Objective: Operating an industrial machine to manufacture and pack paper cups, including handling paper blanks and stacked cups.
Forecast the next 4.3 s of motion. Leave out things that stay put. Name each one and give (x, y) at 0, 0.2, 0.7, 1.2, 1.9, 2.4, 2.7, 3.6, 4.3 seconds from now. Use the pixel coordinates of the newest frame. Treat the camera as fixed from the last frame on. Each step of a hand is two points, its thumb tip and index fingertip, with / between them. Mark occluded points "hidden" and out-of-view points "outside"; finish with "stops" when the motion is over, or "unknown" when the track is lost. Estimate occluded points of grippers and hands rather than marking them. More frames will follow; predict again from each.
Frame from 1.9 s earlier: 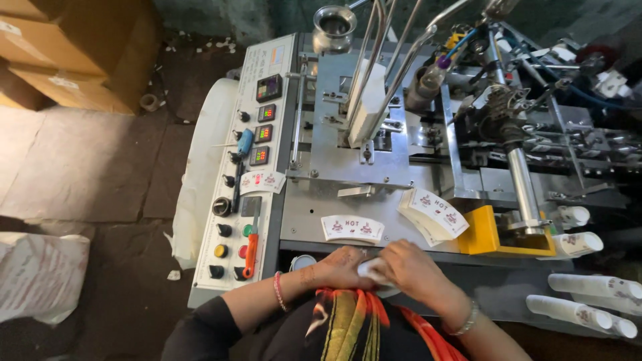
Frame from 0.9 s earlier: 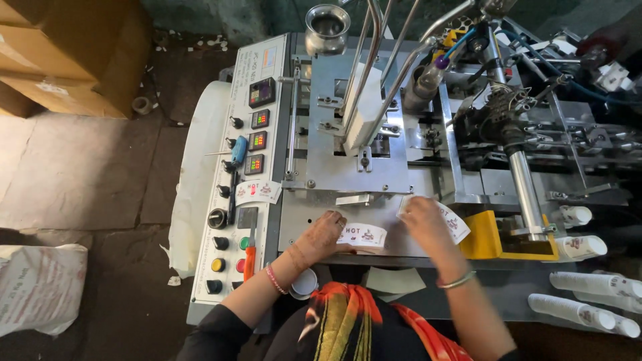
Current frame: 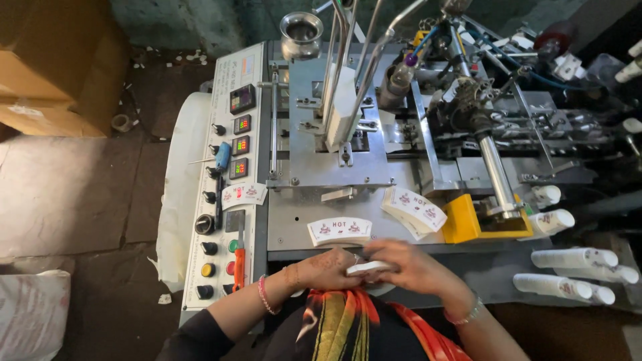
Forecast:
small bunch of paper cup blanks: (369, 268) (367, 275) (357, 266) (352, 221) (349, 229) (340, 227) (340, 227) hidden hidden
small bunch of paper cup blanks: hidden hidden hidden hidden (403, 202) (367, 252) (364, 270) (350, 245) hidden
left hand: (360, 282)/(355, 277) (361, 289)/(359, 283) (363, 280)/(356, 268) (349, 235)/(340, 238) (342, 223)/(333, 216) (363, 267)/(364, 264) (365, 285)/(364, 278) (356, 254)/(350, 248) (341, 256)/(343, 227)
right hand: (377, 274)/(376, 255) (375, 282)/(377, 276) (354, 261)/(369, 256) (356, 231)/(355, 217) (409, 217)/(415, 209) (378, 271)/(381, 259) (376, 275)/(379, 269) (350, 236)/(360, 239) (351, 255)/(353, 229)

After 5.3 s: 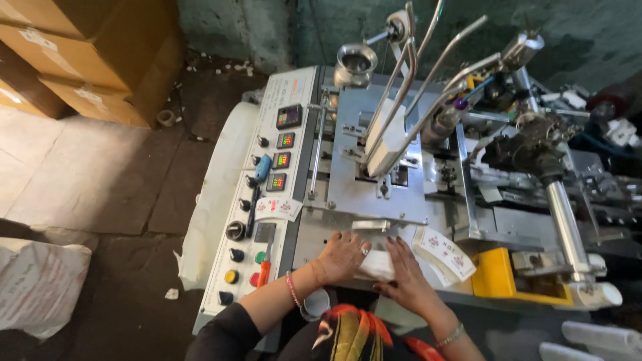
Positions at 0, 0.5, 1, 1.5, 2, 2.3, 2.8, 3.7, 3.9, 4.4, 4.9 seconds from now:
stack of printed paper cup blanks: (377, 264) (372, 172) (361, 210) (434, 44) hidden hidden hidden hidden hidden hidden hidden
bundle of printed paper cup blanks: hidden hidden hidden hidden hidden hidden (447, 241) (391, 300) (387, 302) (392, 284) (368, 264)
left hand: (358, 263)/(363, 244) (397, 223)/(400, 176) (349, 195)/(340, 162) (333, 224)/(331, 222) (336, 229)/(333, 229) (365, 181)/(362, 187) (393, 216)/(390, 221) (388, 315)/(384, 298) (379, 311)/(381, 296) (389, 281)/(385, 282) (362, 247)/(358, 243)
right hand: (376, 285)/(387, 240) (380, 231)/(376, 223) (373, 229)/(374, 216) (448, 69)/(451, 76) (442, 216)/(442, 203) (440, 258)/(443, 245) (441, 262)/(449, 253) (402, 312)/(397, 295) (400, 314)/(389, 295) (407, 282)/(400, 266) (437, 264)/(445, 254)

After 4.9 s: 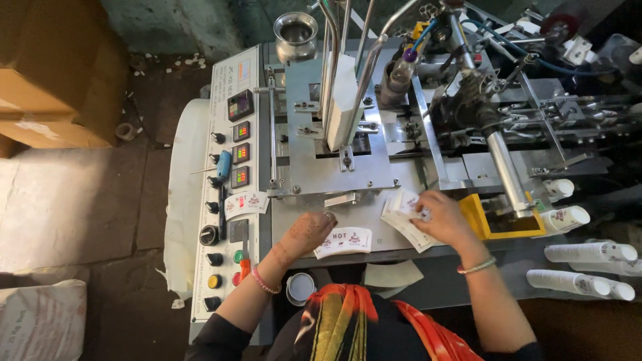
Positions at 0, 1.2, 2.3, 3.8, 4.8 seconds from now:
small bunch of paper cup blanks: (409, 204) (363, 273) (351, 223) hidden hidden
fanned pile of paper cup blanks: (409, 225) (409, 225) (409, 225) (392, 228) (406, 216)
left hand: (335, 225)/(331, 222) (361, 284)/(367, 277) (346, 239)/(339, 236) (387, 236)/(389, 218) (393, 218)/(395, 209)
right hand: (412, 225)/(419, 214) (382, 279)/(382, 275) (359, 236)/(357, 215) (390, 246)/(394, 239) (406, 227)/(409, 214)

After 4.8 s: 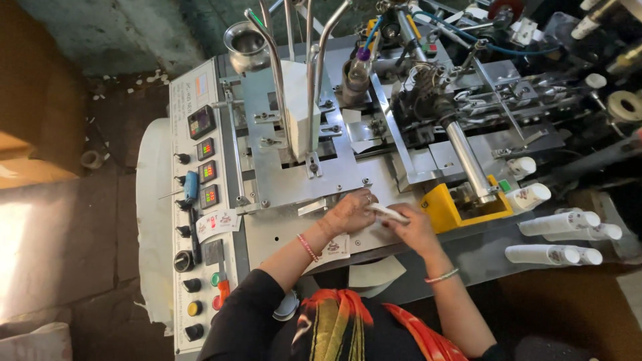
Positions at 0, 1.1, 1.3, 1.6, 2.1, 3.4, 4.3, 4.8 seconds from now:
bundle of printed paper cup blanks: (333, 248) (333, 248) (333, 248) (333, 248) (333, 238) (309, 123) (293, 55) hidden
fanned pile of paper cup blanks: (387, 213) (346, 273) (336, 269) (318, 236) hidden hidden hidden hidden
left hand: (374, 217)/(376, 207) (356, 288)/(358, 269) (347, 273)/(344, 265) (320, 236)/(319, 243) (321, 250)/(318, 235) (240, 192)/(232, 173) (271, 207)/(271, 204) (286, 63)/(295, 54)
right hand: (388, 224)/(390, 210) (346, 267)/(359, 259) (339, 254)/(354, 259) (330, 245)/(324, 223) (341, 247)/(335, 228) (343, 154)/(353, 153) (307, 95)/(306, 91) (328, 339)/(295, 324)

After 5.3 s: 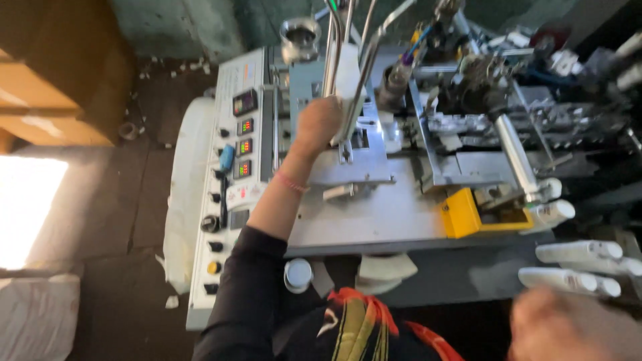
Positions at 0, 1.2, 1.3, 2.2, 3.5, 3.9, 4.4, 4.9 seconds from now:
thick stack of paper cup blanks: (384, 271) (381, 300) (385, 303) (422, 276) (403, 219) (408, 223) stops
small bunch of paper cup blanks: hidden hidden hidden hidden hidden (413, 206) (379, 278) (357, 303)
left hand: (333, 101)/(333, 104) (372, 283)/(363, 289) (376, 287)/(366, 292) (383, 230)/(397, 253) (378, 223)/(370, 212) (366, 223)/(367, 223) (363, 282)/(365, 279) (359, 320)/(350, 304)

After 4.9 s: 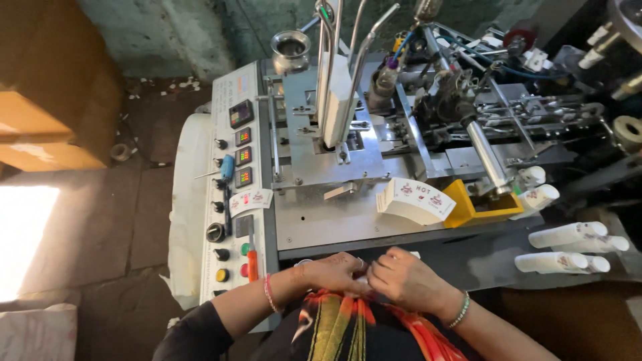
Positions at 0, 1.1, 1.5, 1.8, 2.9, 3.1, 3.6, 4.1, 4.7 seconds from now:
small bunch of paper cup blanks: (367, 278) (345, 235) (334, 229) (326, 222) stops
small bunch of paper cup blanks: hidden hidden (415, 187) (357, 253) (348, 282) (345, 272) (334, 219) (338, 218) (325, 217)
left hand: (369, 296)/(358, 285) (337, 232)/(336, 224) (333, 217)/(327, 219) (361, 262)/(360, 262) (352, 294)/(348, 281) (348, 281)/(339, 278) (338, 228)/(325, 217) (340, 224)/(334, 213) (352, 231)/(362, 234)
right hand: (380, 285)/(372, 276) (392, 216)/(391, 203) (416, 206)/(421, 195) (372, 268)/(374, 260) (346, 267)/(361, 273) (341, 258)/(356, 263) (343, 222)/(341, 207) (415, 210)/(424, 200) (414, 206)/(422, 199)

